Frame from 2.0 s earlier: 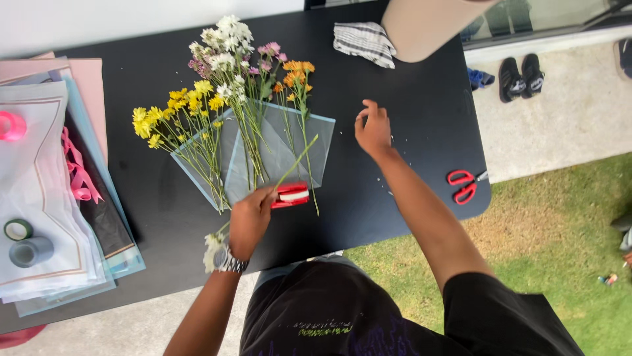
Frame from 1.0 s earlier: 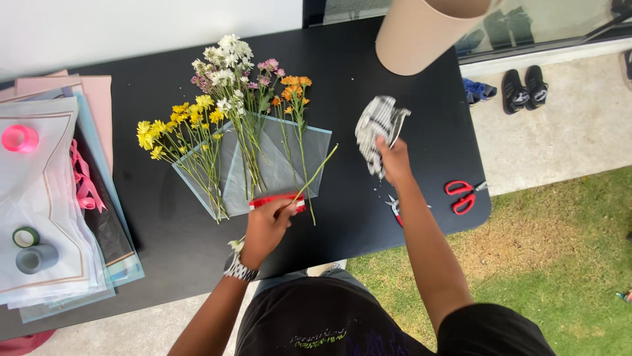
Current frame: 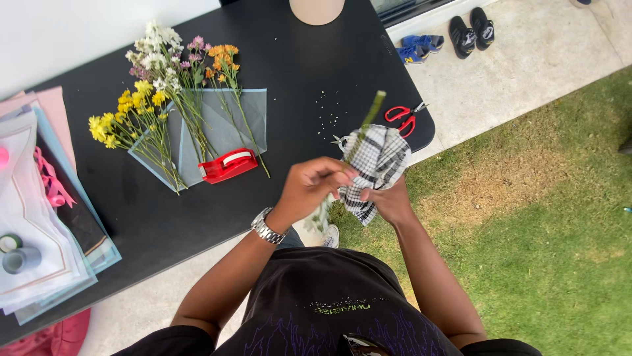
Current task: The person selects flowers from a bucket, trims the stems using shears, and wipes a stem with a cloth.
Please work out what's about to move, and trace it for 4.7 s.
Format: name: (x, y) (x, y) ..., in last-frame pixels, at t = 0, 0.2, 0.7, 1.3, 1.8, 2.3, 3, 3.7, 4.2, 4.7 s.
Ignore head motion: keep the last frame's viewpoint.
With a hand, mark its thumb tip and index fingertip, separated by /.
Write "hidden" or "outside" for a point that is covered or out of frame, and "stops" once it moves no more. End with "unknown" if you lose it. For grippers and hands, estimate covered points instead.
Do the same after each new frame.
black-and-white checked cloth: (373, 166) (382, 166) (397, 176) (428, 181) (438, 181) (441, 179) (483, 179) (465, 186) (406, 174) (368, 162)
white chrysanthemum with thick stem: (348, 163) (359, 153) (379, 161) (398, 190) (399, 172) (405, 178) (405, 185) (403, 189) (384, 183) (335, 185)
left hand: (348, 175)/(353, 176) (360, 161)/(363, 163) (378, 168)/(378, 168) (396, 196)/(397, 198) (398, 178)/(399, 172) (400, 180)/(405, 175) (399, 189)/(401, 189) (404, 188)/(404, 188) (384, 178)/(382, 182) (338, 182)/(339, 182)
right hand: (355, 195)/(370, 159) (372, 178)/(368, 167) (382, 174)/(390, 156) (442, 179)/(421, 168) (442, 182)/(417, 167) (444, 178)/(425, 162) (509, 195)/(477, 161) (463, 184)/(445, 162) (397, 177)/(397, 163) (387, 151)/(375, 141)

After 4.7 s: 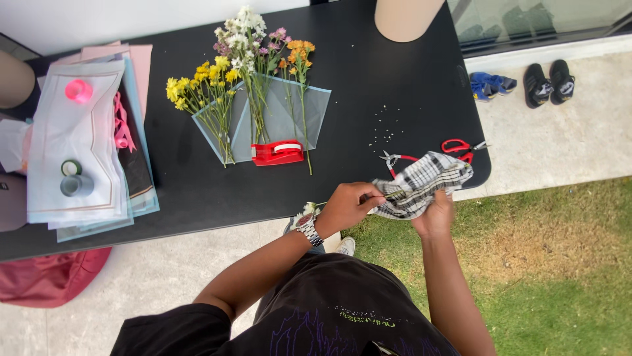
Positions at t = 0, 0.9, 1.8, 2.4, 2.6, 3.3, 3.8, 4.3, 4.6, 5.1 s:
black-and-white checked cloth: (423, 185) (336, 34) stops
white chrysanthemum with thick stem: (377, 198) (283, 169) (321, 177) (328, 174) (328, 173) (324, 175) stops
red-handled pruning shears: (395, 161) hidden (394, 175) (389, 168) (387, 166) (383, 163) stops
left hand: (382, 196)/(382, 196) (284, 168)/(285, 172) (322, 177)/(322, 179) (330, 171)/(330, 171) (330, 172)/(330, 172) (326, 175)/(325, 175) stops
right hand: (437, 180)/(427, 166) (357, 61)/(379, 61) (388, 190)/(407, 172) (375, 178)/(384, 170) (377, 179)/(386, 167) (377, 177)/(385, 165) (374, 178)/(382, 168) (376, 176)/(382, 169) (375, 176)/(380, 173) (375, 174)/(379, 175)

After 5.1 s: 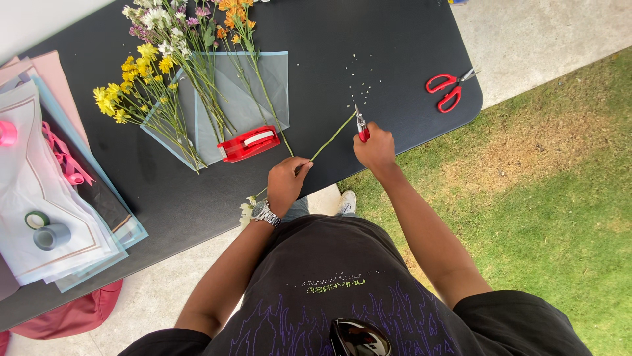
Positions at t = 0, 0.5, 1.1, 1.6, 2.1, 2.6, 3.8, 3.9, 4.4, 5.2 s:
white chrysanthemum with thick stem: (307, 163) (303, 163) (290, 172) (301, 138) (260, 53) (188, 21) (190, 52) (189, 52) hidden hidden
red-handled pruning shears: (361, 126) (371, 123) (379, 126) stops
bunch of white flowers: (182, 51) (182, 51) (182, 51) (182, 51) (178, 51) (175, 48) (179, 50) (182, 47) (196, 61) (196, 61)
left hand: (309, 161)/(308, 161) (305, 161)/(303, 162) (325, 176)/(317, 180) (331, 197)/(327, 185) (232, 95)/(230, 112) (225, 93)/(228, 94) (205, 94)/(207, 96) (205, 92)/(206, 94) (190, 148)/(193, 144) (319, 204)/(323, 201)
right hand: (360, 138)/(364, 138) (362, 137)/(387, 111) (355, 189)/(342, 184) (337, 185)/(330, 177) (272, 126)/(273, 115) (215, 79)/(217, 72) (217, 99)/(215, 94) (218, 97)/(217, 92) (227, 108)/(226, 98) (329, 217)/(325, 207)

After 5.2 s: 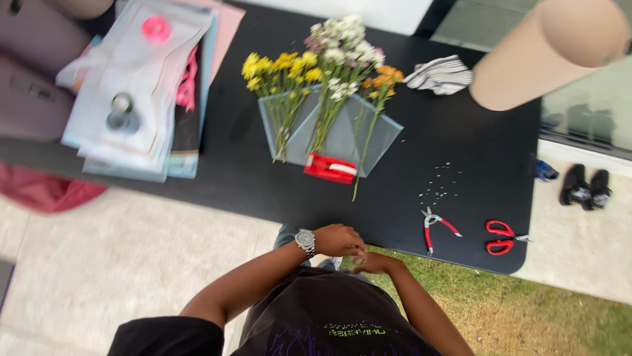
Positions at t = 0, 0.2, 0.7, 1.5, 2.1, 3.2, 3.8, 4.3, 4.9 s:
left hand: (361, 254)/(362, 254) (352, 273)/(351, 269) (297, 283)/(289, 285) outside (128, 349)/outside outside outside outside outside
right hand: (350, 271)/(347, 259) (365, 275)/(361, 274) (367, 268)/(372, 269) (275, 284)/(275, 287) (181, 245)/(187, 247) outside outside/(16, 99) (12, 99)/(26, 99) outside

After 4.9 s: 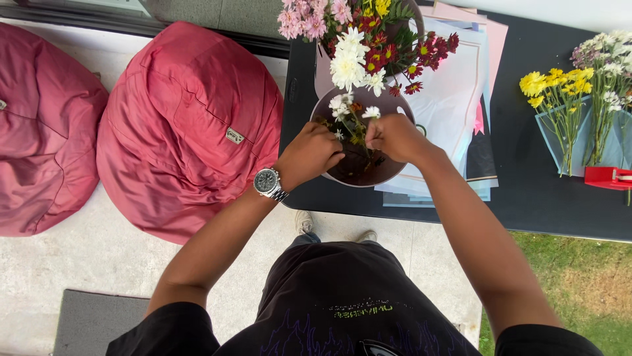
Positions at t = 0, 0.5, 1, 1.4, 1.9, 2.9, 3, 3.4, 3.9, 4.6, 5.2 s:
thin branched white daisy sprig: (355, 129) (368, 116) (366, 105) (389, 102) (494, 142) outside outside outside outside outside outside
left hand: (343, 156)/(336, 152) (370, 129)/(368, 125) (370, 118)/(360, 125) (392, 118)/(371, 130) (495, 181)/(496, 174) outside outside outside outside outside outside
right hand: (369, 143)/(368, 142) (376, 135)/(385, 115) (375, 148)/(378, 109) (396, 139)/(413, 115) (450, 189)/(458, 181) outside outside outside outside outside outside

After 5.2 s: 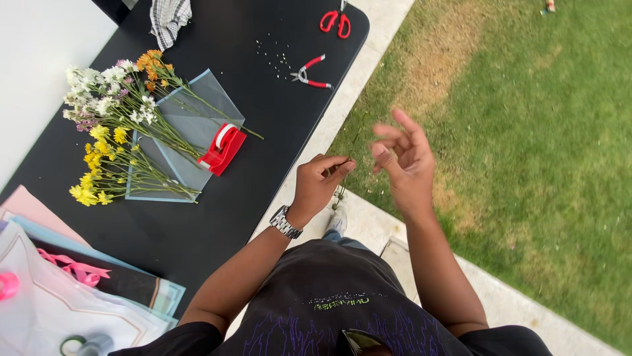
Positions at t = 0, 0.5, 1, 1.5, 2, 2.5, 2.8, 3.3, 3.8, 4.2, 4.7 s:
black-and-white checked cloth: (170, 20) (170, 20) (170, 20) (176, 14) outside (326, 34) (435, 71) (501, 147) (525, 154) (534, 164) (585, 171)
thin branched white daisy sprig: (345, 176) (291, 130) (218, 98) (174, 121) (190, 98) (323, 81) (393, 108) (484, 152) (481, 168) (490, 173) (514, 170)
left hand: (350, 161)/(350, 157) (293, 125)/(292, 123) (220, 92)/(220, 92) (174, 116)/(178, 118) (182, 91)/(192, 93) (327, 71)/(335, 80) (396, 97)/(401, 110) (493, 142)/(489, 152) (492, 161)/(492, 163) (495, 174)/(492, 180) (520, 166)/(522, 165)
right hand: (374, 145)/(395, 111) (329, 108)/(325, 104) (257, 85)/(257, 86) (188, 5)/(213, 12) outside (343, 53)/(338, 38) (440, 89)/(431, 73) (510, 157)/(494, 145) (517, 143)/(507, 141) (568, 154)/(521, 143) (596, 153)/(553, 128)

